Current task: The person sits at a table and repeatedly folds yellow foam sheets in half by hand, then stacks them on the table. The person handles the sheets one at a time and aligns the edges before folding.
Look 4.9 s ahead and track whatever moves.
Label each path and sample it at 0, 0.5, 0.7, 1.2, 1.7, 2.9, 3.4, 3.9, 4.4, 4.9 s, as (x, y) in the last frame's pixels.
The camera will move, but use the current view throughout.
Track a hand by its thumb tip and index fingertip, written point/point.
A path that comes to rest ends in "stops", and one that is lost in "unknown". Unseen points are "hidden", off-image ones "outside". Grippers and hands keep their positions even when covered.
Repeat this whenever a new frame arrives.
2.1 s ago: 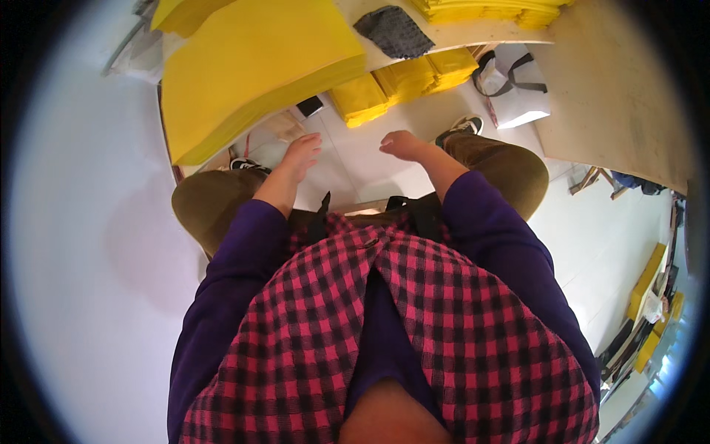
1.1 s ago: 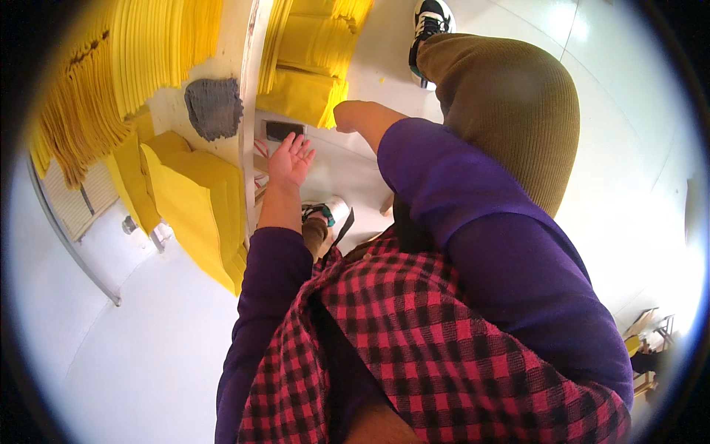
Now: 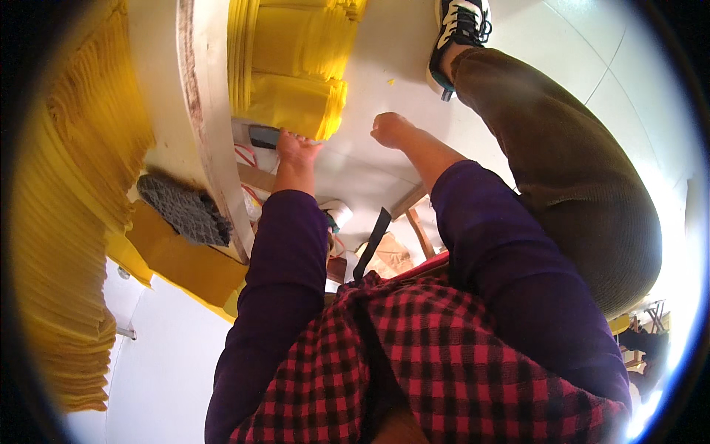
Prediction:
left hand: (283, 120)/(298, 117) (285, 120)/(292, 125) (286, 123)/(293, 127) (281, 125)/(294, 126) (277, 131)/(292, 129) (288, 137)/(299, 139) (262, 142)/(267, 139) (282, 180)/(289, 172) (281, 181)/(291, 173) (281, 188)/(293, 176)
right hand: (373, 133)/(379, 132) (373, 122)/(377, 121) (352, 103)/(353, 91) (334, 103)/(336, 86) (346, 96)/(349, 81) (349, 84)/(355, 87) (265, 108)/(267, 98) (216, 92)/(220, 87) (231, 88)/(254, 82) (210, 81)/(244, 71)

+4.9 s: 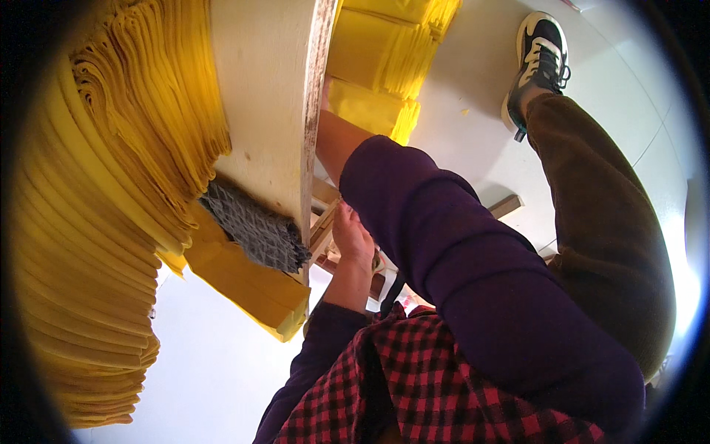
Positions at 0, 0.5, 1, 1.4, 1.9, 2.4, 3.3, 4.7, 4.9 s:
bundle of folded yellow sheets: hidden hidden hidden hidden hidden (332, 36) (354, 144) (406, 109) (413, 105)
left hand: (338, 201)/(351, 190) (333, 205)/(346, 194) (333, 200)/(346, 188) (327, 203)/(341, 192) (320, 198)/(333, 190) (313, 197)/(324, 186) (308, 172)/(325, 155) (346, 112)/(372, 99) (353, 109)/(376, 96)
right hand: (275, 78)/(311, 74) (280, 81)/(302, 76) (285, 93)/(297, 89) (287, 81)/(291, 78) (288, 69)/(286, 70) (281, 83)/(295, 76) (365, 112)/(364, 100) (427, 56)/(405, 66) (439, 36)/(413, 45)

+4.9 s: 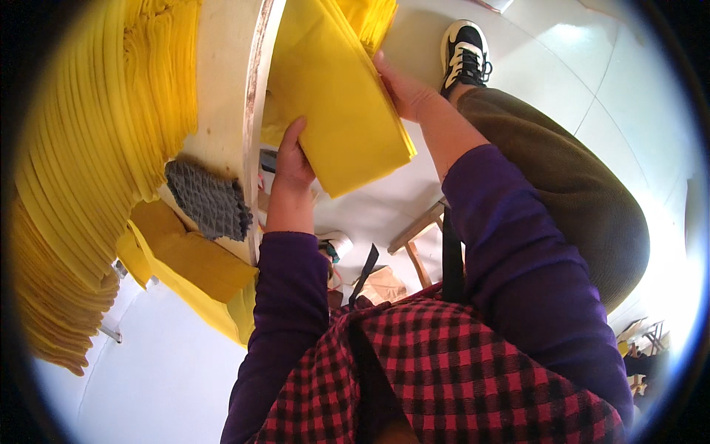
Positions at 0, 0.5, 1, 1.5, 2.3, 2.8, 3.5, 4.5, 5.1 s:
bundle of folded yellow sheets: (333, 91) (340, 98) (357, 185) (341, 233) (328, 160) (333, 145) (326, 149) (309, 141) (309, 141)
left hand: (299, 118)/(319, 108) (316, 113)/(335, 98) (348, 192)/(365, 168) (335, 235)/(355, 211) (269, 170)/(282, 150) (289, 156)/(303, 142) (291, 153)/(295, 145) (303, 155)/(296, 148) (366, 230)/(369, 213)
right hand: (370, 49)/(351, 61) (357, 69)/(351, 60) (377, 145)/(365, 133) (345, 191)/(345, 177) (281, 126)/(295, 111) (377, 118)/(387, 129) (346, 120)/(358, 125) (354, 108)/(367, 123) (371, 119)/(385, 123)

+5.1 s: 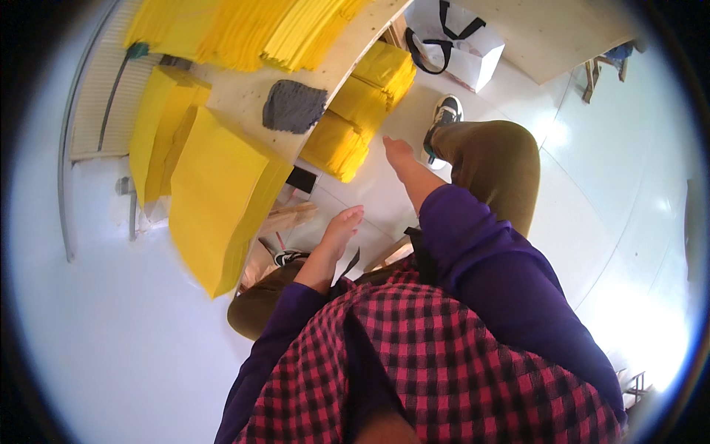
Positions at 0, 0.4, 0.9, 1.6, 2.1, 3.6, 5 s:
gray quilted cloth: (294, 107) (294, 107) (294, 107) (294, 107) (300, 96) (261, 149) (261, 149)
batch of flat yellow sheets with a pink divider: (213, 194) (213, 194) (213, 194) (213, 194) (213, 194) (225, 185) (225, 198)
left hand: (359, 211)/(362, 207) (350, 244)/(353, 234) (344, 243)/(346, 229) (306, 281)/(309, 271) (255, 297)/(252, 287) (185, 222)/(185, 217) (191, 242)/(191, 237)
right hand: (381, 135)/(387, 148) (374, 168)/(381, 169) (356, 194)/(360, 191) (269, 236)/(278, 241) (306, 93)/(306, 75) (215, 126)/(218, 119) (227, 141)/(227, 130)

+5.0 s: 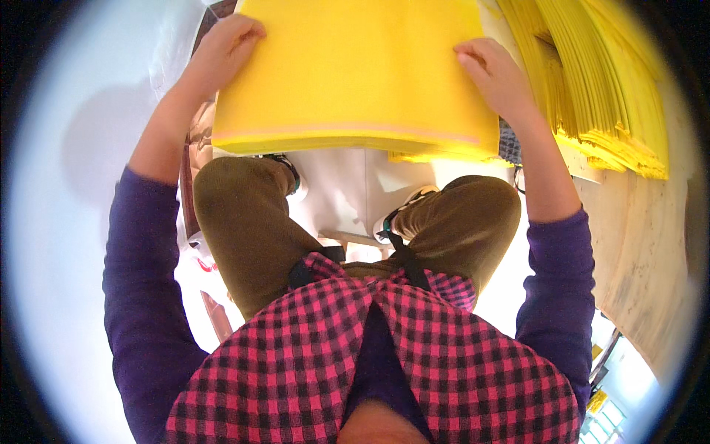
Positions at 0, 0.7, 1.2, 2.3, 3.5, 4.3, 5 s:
batch of flat yellow sheets with a pink divider: (357, 61) (360, 49) (368, 48) (362, 47) (375, 34) (368, 32) (369, 32)
left hand: (251, 38)/(256, 33) (263, 12)/(268, 6) (256, 28)/(262, 21) (244, 66)/(250, 57) (261, 38)/(265, 31) (262, 38)/(267, 32) (247, 72)/(252, 65)
right hand: (462, 57)/(462, 48) (457, 28)/(459, 29) (471, 30)/(471, 31) (466, 70)/(466, 60) (471, 35)/(465, 37) (458, 38)/(463, 39) (467, 79)/(467, 68)

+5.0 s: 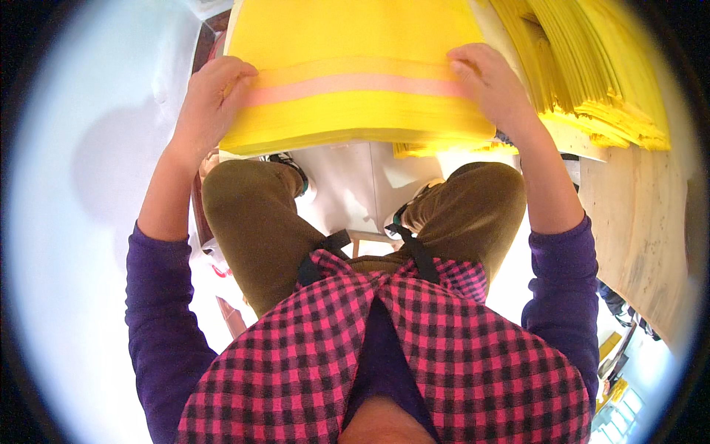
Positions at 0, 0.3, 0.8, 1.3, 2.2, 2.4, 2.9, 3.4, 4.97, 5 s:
batch of flat yellow sheets with a pink divider: (353, 30) (356, 25) (355, 25) (348, 28) (364, 13) (364, 13) (364, 13) (356, 16) (344, 25) (344, 25)
left hand: (244, 78)/(249, 72) (255, 51)/(256, 45) (245, 58)/(242, 55) (234, 68)/(236, 62) (221, 105)/(223, 89) (223, 117)/(224, 98) (237, 67)/(242, 41) (250, 74)/(254, 53) (250, 75)/(251, 67) (249, 77)/(249, 68)
right hand: (455, 65)/(455, 55) (447, 28)/(450, 29) (457, 34)/(460, 30) (455, 55)/(452, 52) (500, 95)/(510, 79) (498, 99)/(499, 83) (499, 69)/(501, 50) (454, 64)/(452, 44) (429, 67)/(429, 59) (431, 67)/(431, 58)

